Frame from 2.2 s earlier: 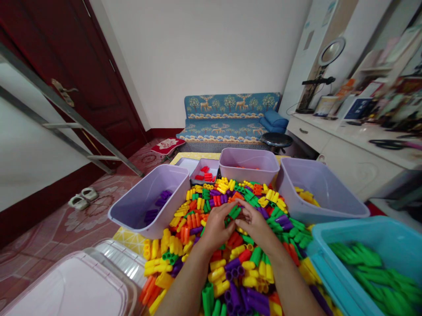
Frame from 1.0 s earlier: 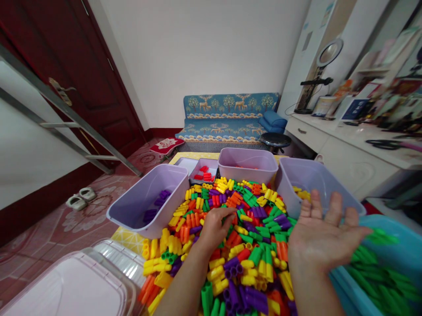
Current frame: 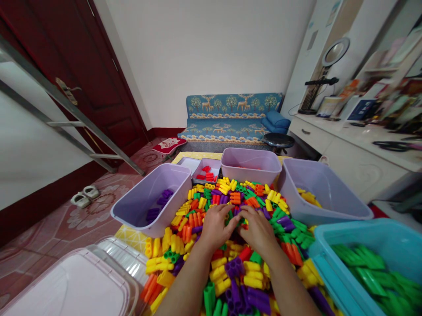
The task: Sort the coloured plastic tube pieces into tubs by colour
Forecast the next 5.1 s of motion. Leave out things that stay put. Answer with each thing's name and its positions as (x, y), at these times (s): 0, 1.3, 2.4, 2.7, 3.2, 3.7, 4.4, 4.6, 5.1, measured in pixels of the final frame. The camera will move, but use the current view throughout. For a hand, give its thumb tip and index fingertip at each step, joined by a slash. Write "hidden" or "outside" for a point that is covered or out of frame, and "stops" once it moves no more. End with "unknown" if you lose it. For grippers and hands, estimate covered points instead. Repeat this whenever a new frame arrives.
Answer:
orange tube piece: hidden (232, 206) (234, 207) (234, 203) (235, 209) (254, 161) hidden hidden hidden
green tube piece: hidden hidden hidden hidden hidden hidden (249, 197) (248, 199) (242, 208)
left hand: (238, 217)/(237, 207) (234, 216)/(236, 200) (230, 207)/(227, 207) (230, 207)/(227, 208) (230, 207)/(228, 200) (229, 206)/(230, 203) (230, 207)/(233, 207) stops
right hand: (242, 225)/(237, 217) (241, 220)/(234, 207) (243, 212)/(234, 208) (245, 210)/(237, 207) (243, 214)/(237, 215) (260, 196)/(261, 181) (256, 200)/(256, 185) (251, 207)/(250, 194) (250, 208)/(248, 202)

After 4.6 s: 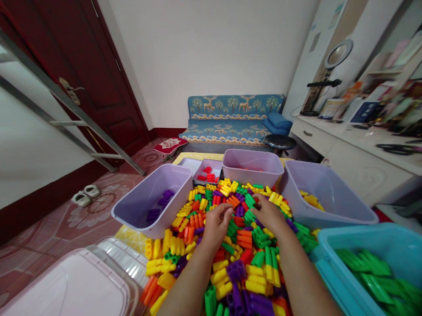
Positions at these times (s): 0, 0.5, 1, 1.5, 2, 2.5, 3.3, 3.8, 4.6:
green tube piece: (250, 201) (243, 210) (240, 214) (277, 211) (341, 206) hidden hidden hidden hidden
left hand: (232, 210)/(235, 209) (232, 210)/(235, 210) (235, 219)/(237, 207) (232, 217)/(236, 211) (233, 217)/(235, 210) (231, 213)/(234, 206) (234, 212)/(236, 209) (229, 207)/(232, 206) (222, 204)/(228, 203)
right hand: (252, 210)/(251, 196) (252, 210)/(249, 204) (245, 221)/(236, 214) (243, 220)/(243, 215) (336, 208)/(330, 207) (277, 200)/(271, 197) (282, 199)/(283, 203) (326, 205)/(315, 196) (251, 224)/(244, 213)

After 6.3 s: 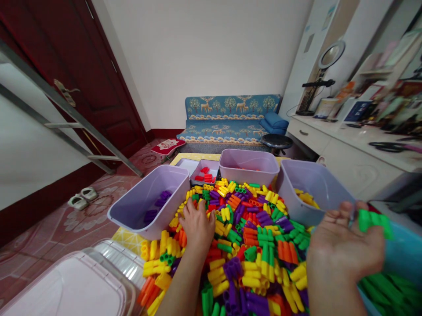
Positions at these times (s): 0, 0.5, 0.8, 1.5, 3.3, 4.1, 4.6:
yellow tube piece: hidden hidden (214, 207) (229, 207) (237, 217) (239, 214) (330, 215)
left hand: (210, 211)/(203, 201) (211, 211)/(204, 203) (222, 216)/(219, 205) (225, 214)/(232, 202) (231, 223)/(244, 225) (234, 220)/(235, 208) (235, 221)/(231, 206)

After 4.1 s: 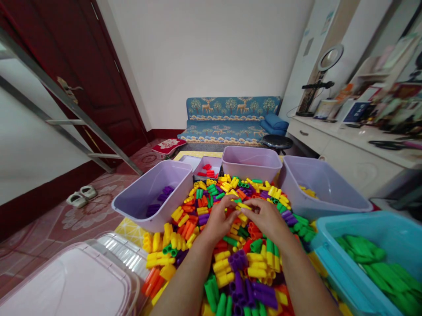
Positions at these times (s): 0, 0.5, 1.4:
yellow tube piece: (243, 206) (334, 204) hidden
left hand: (239, 212)/(239, 200) (238, 214)/(235, 199) (238, 221)/(237, 194)
right hand: (243, 209)/(241, 209) (291, 187)/(290, 183) (240, 212)/(241, 195)

